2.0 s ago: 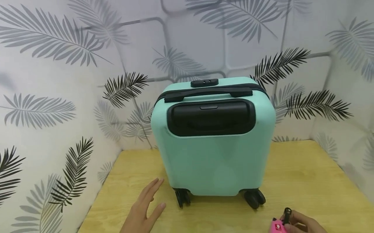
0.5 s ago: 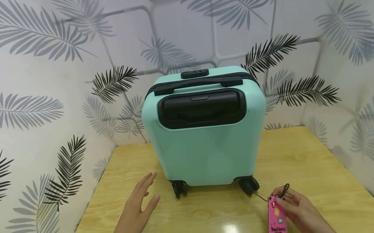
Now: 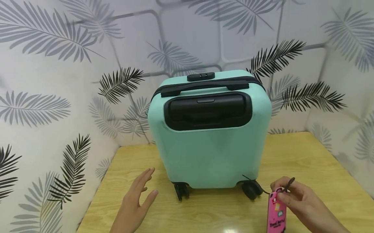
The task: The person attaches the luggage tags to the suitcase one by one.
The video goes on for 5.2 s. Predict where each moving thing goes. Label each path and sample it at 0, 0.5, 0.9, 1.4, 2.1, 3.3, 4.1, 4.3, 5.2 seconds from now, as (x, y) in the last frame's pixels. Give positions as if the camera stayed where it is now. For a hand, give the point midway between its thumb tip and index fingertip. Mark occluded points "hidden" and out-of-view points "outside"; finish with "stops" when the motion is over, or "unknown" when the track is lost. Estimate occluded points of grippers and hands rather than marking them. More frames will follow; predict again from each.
pink luggage tag with black strap: (277, 212) (268, 200) (264, 193) (260, 180) (252, 158) (240, 122) (231, 108) (231, 108) (224, 100)
left hand: (160, 174) (154, 163) (159, 157) (172, 150) (197, 142) (213, 100) (211, 99) (211, 98) (207, 94)
right hand: (270, 184) (264, 172) (260, 162) (255, 146) (245, 129) (236, 96) (224, 82) (224, 82) (217, 74)

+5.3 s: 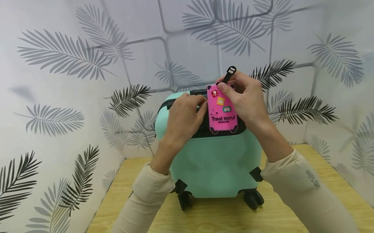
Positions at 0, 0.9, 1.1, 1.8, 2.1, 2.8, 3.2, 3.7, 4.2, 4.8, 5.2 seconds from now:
pink luggage tag with black strap: (223, 108) (219, 120) (219, 121) (219, 125) stops
left hand: (207, 104) (204, 104) (198, 100) (198, 93) (202, 93) (208, 94) (211, 97) (211, 97) (210, 98) (210, 92) (209, 95)
right hand: (216, 87) (213, 100) (213, 101) (212, 105) stops

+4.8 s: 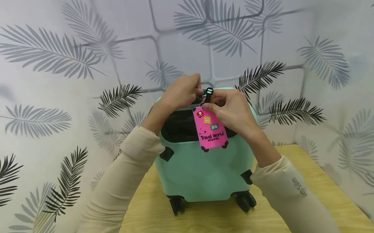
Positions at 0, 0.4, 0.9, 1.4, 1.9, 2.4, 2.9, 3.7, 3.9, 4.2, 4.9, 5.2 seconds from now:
pink luggage tag with black strap: (210, 127) (210, 128) (211, 129) (211, 128) (207, 124) (208, 122) (203, 120) stops
left hand: (201, 93) (201, 96) (202, 96) (201, 96) (200, 92) (197, 96) (196, 94) (189, 89) (189, 91) (189, 91) (192, 93) (193, 94)
right hand: (204, 108) (203, 108) (205, 107) (203, 106) (203, 102) (202, 104) (202, 103) (198, 93) stops

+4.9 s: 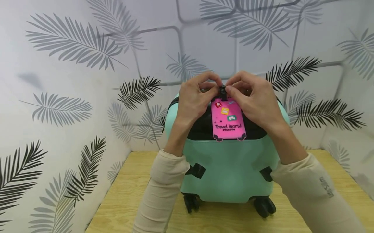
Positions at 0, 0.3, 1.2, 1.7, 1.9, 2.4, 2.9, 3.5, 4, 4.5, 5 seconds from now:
left hand: (218, 89) (219, 90) (224, 93) (224, 92) (224, 93) (226, 94) (226, 95) (226, 95) (224, 94) stops
right hand: (224, 91) (224, 90) (226, 92) (225, 93) (225, 93) (225, 94) (225, 94) (224, 97) (226, 98) (229, 90) (227, 93)

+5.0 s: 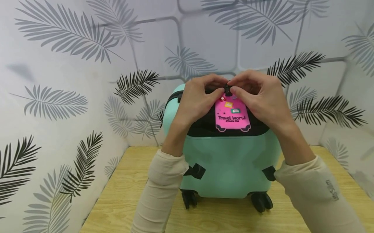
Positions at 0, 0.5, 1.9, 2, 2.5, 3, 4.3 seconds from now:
right hand: (228, 89) (226, 92) (231, 82) (230, 83) stops

